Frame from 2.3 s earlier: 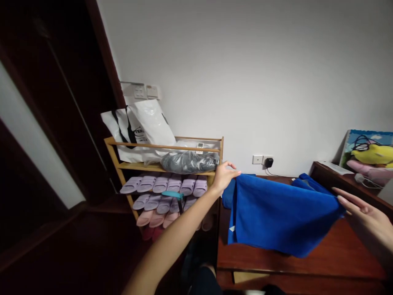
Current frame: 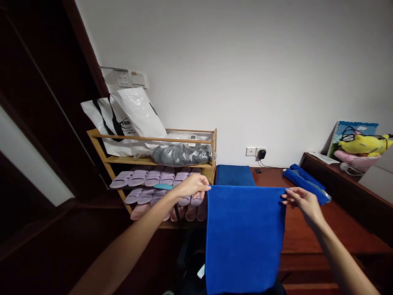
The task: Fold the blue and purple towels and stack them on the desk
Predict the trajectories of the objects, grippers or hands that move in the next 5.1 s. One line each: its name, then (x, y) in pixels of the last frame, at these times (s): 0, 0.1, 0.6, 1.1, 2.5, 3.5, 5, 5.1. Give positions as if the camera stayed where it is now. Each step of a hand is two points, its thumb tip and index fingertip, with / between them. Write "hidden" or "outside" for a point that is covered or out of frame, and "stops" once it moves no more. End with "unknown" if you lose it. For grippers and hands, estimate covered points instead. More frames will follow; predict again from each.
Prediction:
blue towel: (244, 239) (243, 228) (240, 216) (239, 213) (242, 242) (250, 216) (237, 214) (236, 211)
left hand: (214, 189)/(208, 188) (218, 186)/(212, 187) (220, 181)/(218, 181) (231, 197)/(229, 188) (217, 226)/(215, 222) (210, 185)/(206, 189) (228, 201)/(228, 193) (227, 208)/(227, 196)
right hand: (286, 190)/(286, 192) (278, 189)/(279, 192) (264, 186)/(264, 189) (249, 199)/(250, 192) (270, 230)/(272, 229) (306, 197)/(305, 193) (246, 199)/(248, 191) (241, 209)/(242, 197)

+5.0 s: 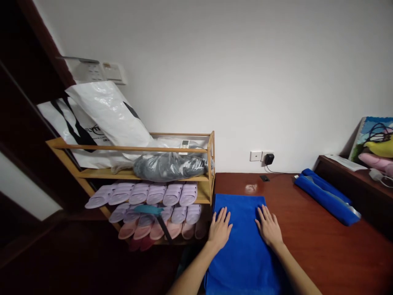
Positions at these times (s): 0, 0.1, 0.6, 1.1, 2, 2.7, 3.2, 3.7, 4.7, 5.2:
blue towel: (244, 244) (242, 241) (246, 242) (245, 237) (240, 200) (240, 194) stops
blue towel: (325, 199) (325, 199) (325, 199) (325, 199) (325, 199) (325, 199) (320, 199) (304, 252) (254, 283) (259, 276)
stack of folded blue towels: hidden hidden hidden outside (250, 230) (250, 215) (251, 218) hidden hidden hidden
left hand: (231, 226)/(231, 213) (229, 236)/(230, 219) (221, 268)/(228, 249) outside/(244, 270) (240, 230)/(240, 214) (238, 219)/(239, 205) (238, 218)/(239, 205) (239, 219)/(241, 208) (223, 284)/(231, 268) (244, 269)/(242, 259)
right hand: (254, 222)/(256, 210) (248, 238)/(249, 220) (270, 290)/(269, 267) outside/(263, 267) (254, 227)/(255, 213) (304, 207)/(305, 203) (325, 224)/(326, 226) (298, 265)/(298, 250) (290, 273)/(285, 258) (267, 287)/(258, 268)

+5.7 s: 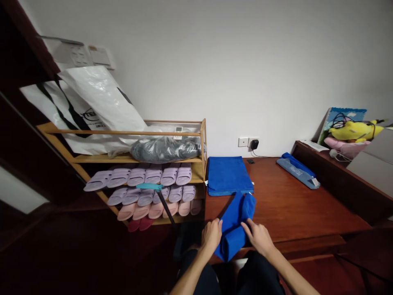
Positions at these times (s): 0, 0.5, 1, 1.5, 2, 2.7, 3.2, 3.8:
blue towel: (235, 225) (235, 226) (240, 230) (239, 231) (251, 236) (248, 229) (235, 229) (247, 226)
left hand: (221, 220)/(221, 225) (221, 235)/(228, 218) (220, 233)/(222, 220) (214, 236)/(221, 229) (212, 233)/(217, 228) (198, 212)/(205, 209) (191, 208)/(195, 200) (184, 207)/(190, 200)
right hand: (244, 222)/(244, 225) (248, 228)/(247, 223) (272, 223)/(269, 215) (250, 234)/(246, 224) (293, 224)/(288, 219) (293, 215)/(296, 208) (249, 228)/(248, 213) (308, 219)/(301, 210)

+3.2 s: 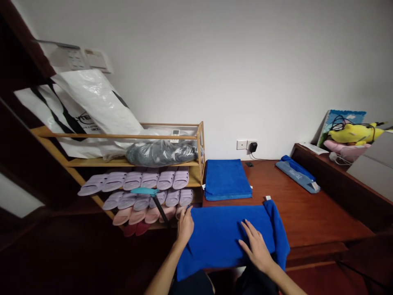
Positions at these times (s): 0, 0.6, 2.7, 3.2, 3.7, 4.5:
blue towel: (232, 238) (245, 234) (257, 219) (256, 216) (261, 222) (261, 224)
right hand: (247, 237)/(246, 221) (309, 228)/(303, 217) (300, 186)/(307, 184) (295, 238)/(288, 221) (309, 239)/(306, 222) (298, 226)/(299, 213)

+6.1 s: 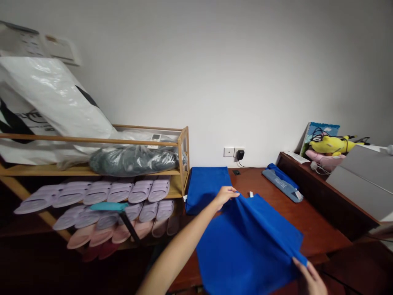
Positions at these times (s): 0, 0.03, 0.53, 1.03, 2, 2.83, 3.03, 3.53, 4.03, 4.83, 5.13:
blue towel: (249, 244) (251, 245) (249, 250) (215, 252) (208, 251) (211, 257) (209, 292) (211, 284) (213, 243) (211, 237) (213, 244)
left hand: (241, 193)/(238, 194) (240, 193)/(237, 193) (208, 189)/(207, 186) (157, 195)/(161, 189) (145, 209)/(151, 196) (127, 217)/(128, 220) (88, 262)/(87, 266) (171, 215)/(165, 218) (186, 193)/(186, 193) (201, 215)/(201, 203) (199, 225)/(200, 211)
right hand: (295, 262)/(294, 264) (299, 261)/(299, 262) (322, 230)/(315, 220) (295, 219)/(291, 208) (285, 206)/(285, 194) (302, 220)/(300, 212) (323, 237)/(319, 223) (258, 205)/(260, 208) (241, 192)/(242, 195) (225, 210)/(228, 201) (228, 221)/(232, 209)

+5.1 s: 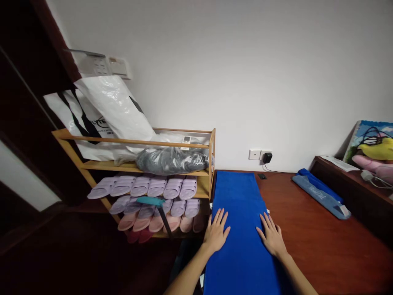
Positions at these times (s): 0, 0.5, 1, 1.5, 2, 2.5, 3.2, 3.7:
blue towel: (237, 187) (244, 223) (254, 274) (254, 274) (254, 274) hidden hidden hidden
blue towel: (243, 250) (248, 275) (246, 270) (254, 288) outside (273, 282) (248, 238) (242, 234)
left hand: (228, 227)/(228, 213) (225, 282)/(230, 259) (223, 240)/(222, 231) (213, 254)/(210, 248) (205, 237)/(202, 231) (202, 228)/(194, 226) (222, 186)/(220, 187) (233, 205)/(231, 196)
right hand: (258, 228)/(261, 215) (281, 289)/(277, 262) (272, 244)/(273, 236) (311, 265)/(319, 270) (371, 260)/(364, 249) (386, 246)/(374, 233) (277, 191)/(277, 194) (251, 206)/(253, 198)

